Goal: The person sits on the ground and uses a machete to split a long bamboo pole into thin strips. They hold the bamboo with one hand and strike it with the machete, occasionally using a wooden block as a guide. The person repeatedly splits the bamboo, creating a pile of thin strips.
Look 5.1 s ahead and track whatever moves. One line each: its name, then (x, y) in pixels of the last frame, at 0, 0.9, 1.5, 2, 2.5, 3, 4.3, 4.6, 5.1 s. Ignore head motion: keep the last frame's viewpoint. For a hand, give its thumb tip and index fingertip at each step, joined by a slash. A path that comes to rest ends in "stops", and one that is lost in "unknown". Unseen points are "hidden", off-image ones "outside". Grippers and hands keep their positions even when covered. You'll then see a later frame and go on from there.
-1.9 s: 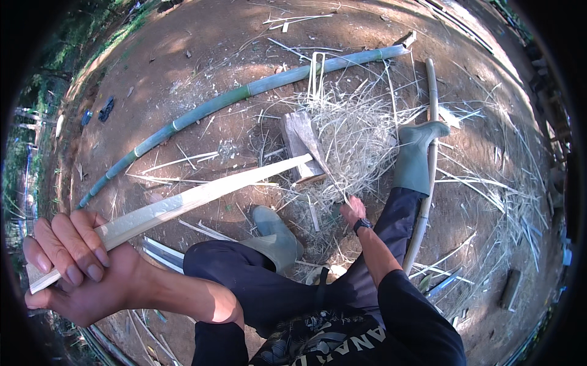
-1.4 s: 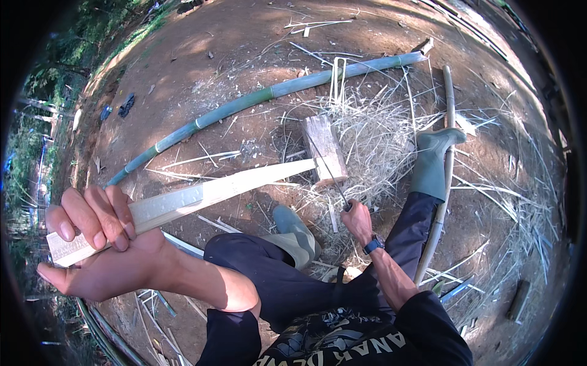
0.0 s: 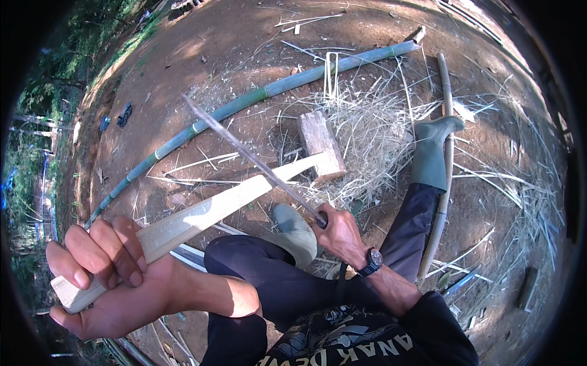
flat bamboo strip: (209, 211) (224, 197) (220, 201) (214, 197) (212, 195) (214, 193) (200, 190) (198, 191) (189, 214)
machete with wooden handle: (266, 170) (299, 167) (343, 176) (334, 173) (336, 174) (335, 175) (338, 174) (331, 164) (223, 189)
left hand: (57, 311)/(87, 281) (55, 304)/(81, 274) (55, 295)/(82, 272) (48, 271)/(75, 258) (46, 274)/(75, 258) (52, 253)/(75, 243) (51, 278)/(65, 220) (47, 262)/(61, 227) (49, 285)/(68, 266)
right hand: (321, 221)/(323, 214) (335, 209)/(338, 204) (357, 207)/(361, 205) (352, 207)/(355, 205) (355, 203)/(358, 202) (353, 201)/(355, 200) (354, 206)/(357, 205) (349, 207)/(352, 203) (306, 240)/(307, 227)

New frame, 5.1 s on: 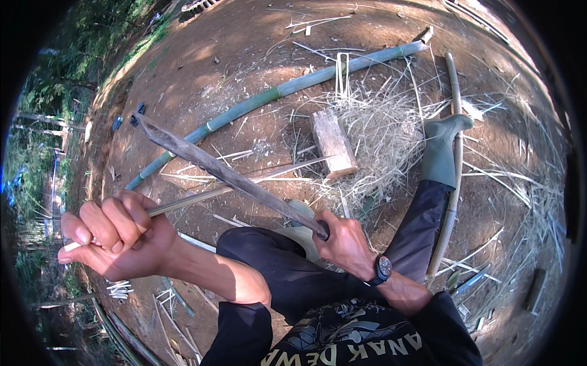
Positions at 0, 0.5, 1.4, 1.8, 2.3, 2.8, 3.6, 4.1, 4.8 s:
flat bamboo strip: (209, 194) (209, 200) (247, 180) (235, 188) (233, 181) (231, 174) (219, 166) (222, 167) (233, 167)
machete with wooden handle: (238, 181) (229, 184) (306, 165) (343, 172) (353, 176) (351, 168) (249, 169) (297, 162) (323, 163)
left hand: (61, 257)/(85, 235) (61, 278)/(92, 247) (54, 249)/(88, 222) (66, 238)/(83, 249) unknown
right hand: (318, 232)/(319, 219) (320, 229)/(318, 216) (350, 214)/(352, 208) (363, 202)/(364, 198) (369, 200)/(370, 198) (371, 200)/(374, 203) (311, 219)/(312, 208) (333, 211)/(335, 207) (352, 201)/(353, 198)

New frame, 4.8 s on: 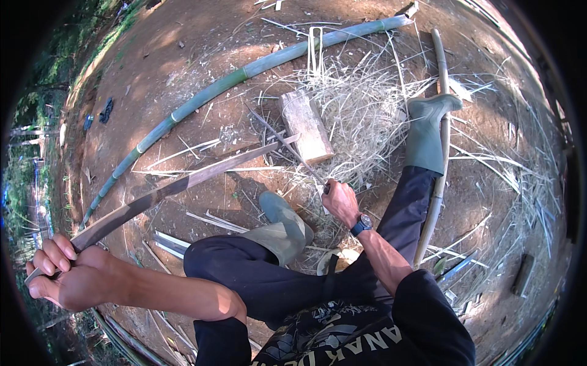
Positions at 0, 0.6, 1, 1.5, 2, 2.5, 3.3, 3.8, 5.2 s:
flat bamboo strip: (179, 186) (168, 184) (148, 188) (109, 212) (117, 191) (110, 195) (155, 169) (274, 172) (342, 233)
machete with wooden handle: (293, 152) (320, 155) (325, 154) (323, 162) (331, 156) (332, 162) (329, 168) (460, 148) (487, 168)
left hand: (29, 284)/(36, 260) (32, 258)/(38, 248) (34, 260)/(39, 226) (48, 234)/(50, 216) (66, 199)/(65, 184) (64, 191)/(70, 183) (78, 198)/(87, 176) (127, 204)/(132, 208) (267, 276)/(252, 261)
right hand: (328, 193)/(329, 189) (340, 186)/(342, 183) (343, 187)/(348, 185) (337, 198)/(340, 201) (350, 197)/(350, 200) (348, 198)/(349, 201) (331, 203)/(336, 206) (430, 154)/(421, 152) (446, 176)/(439, 181)

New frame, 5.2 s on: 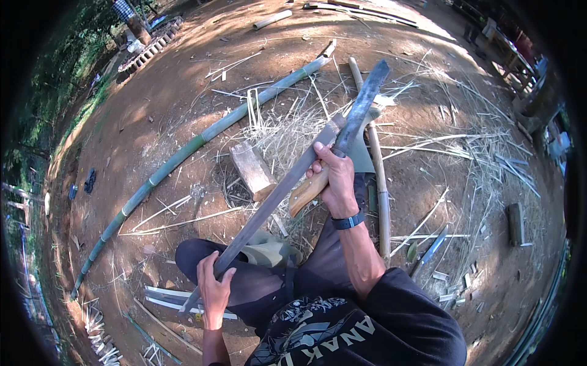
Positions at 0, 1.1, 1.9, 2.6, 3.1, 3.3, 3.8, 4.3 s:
flat bamboo strip: (266, 209) (292, 196) (265, 196) (273, 191) (277, 188) (280, 193) (257, 175) (259, 181)
machete with wooden handle: (353, 124) (361, 102) (292, 148) (300, 126) (320, 102) (332, 95) (343, 92) (308, 95)
left hand: (229, 270)/(214, 255) (241, 266)/(250, 272) (254, 244)/(262, 242) (262, 247)/(272, 244) (262, 249)/(273, 248) (263, 254)/(273, 253) (249, 242)/(263, 241) (248, 249)/(262, 247)
right hand: (321, 143)/(322, 150) (336, 136)/(325, 143) (344, 177)/(348, 167) (356, 152)/(361, 149) (363, 137)/(369, 135) (371, 133)/(376, 132) (366, 145)/(371, 148) (353, 138)/(359, 135)

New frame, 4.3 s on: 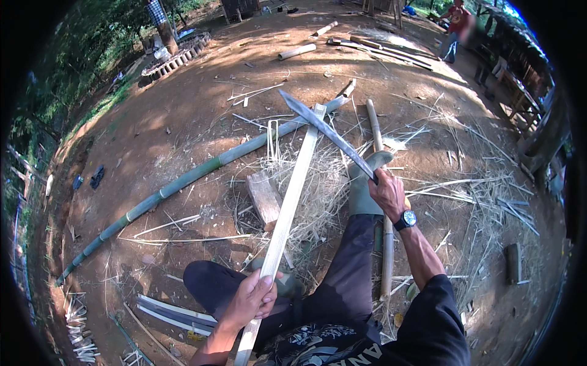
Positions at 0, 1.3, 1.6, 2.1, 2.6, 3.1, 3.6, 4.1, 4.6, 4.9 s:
flat bamboo strip: (286, 215) (288, 216) (288, 217) (288, 216) (291, 216) (287, 216) (282, 221) (297, 204) (303, 211) (314, 226)
machete with wooden handle: (335, 137) (338, 152) (336, 152) (313, 181) (327, 163) (314, 173) (287, 206) (285, 215) (326, 162) (343, 155)
left hand: (270, 278)/(281, 277) (258, 273)/(262, 275) (259, 273)/(263, 275) (260, 270)/(264, 275) (265, 268)/(267, 268) (258, 266)/(256, 265) (262, 264)/(261, 266) (263, 267)/(264, 275) (286, 263)/(279, 248) (303, 268)/(288, 240)
right hand: (371, 183)/(377, 180) (356, 201)/(358, 216) (355, 205)/(356, 220) (343, 224)/(348, 237) (350, 214)/(352, 228) (345, 221)/(349, 235) (333, 236)/(340, 247) (336, 237)/(343, 246) (335, 214)/(337, 226) (328, 198)/(332, 205)

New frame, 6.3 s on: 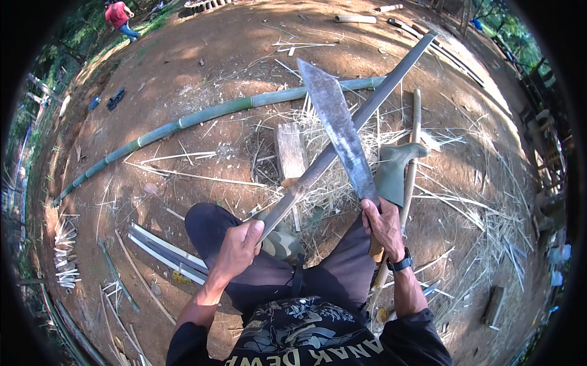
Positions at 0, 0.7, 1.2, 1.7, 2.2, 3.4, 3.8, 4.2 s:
flat bamboo strip: (328, 154) (322, 146) (337, 155) (331, 154) (145, 217) (164, 263) stops
machete with wooden handle: (344, 137) (306, 175) (355, 150) (320, 178) (382, 163) (378, 203) (377, 208) (378, 209)
left hand: (259, 219)/(270, 229) (268, 221)/(289, 231) (271, 235)/(276, 252) (272, 239)/(280, 249) (173, 254)/(175, 246) (215, 292)/(209, 291) (173, 222)/(175, 223) (213, 174)/(219, 177)
right hand: (360, 204)/(361, 215) (351, 215)/(354, 227) (369, 204)/(367, 221) (355, 221)/(360, 238) (386, 199)/(383, 212) (383, 227)/(380, 239) (378, 232)/(375, 240) (376, 234)/(373, 242)

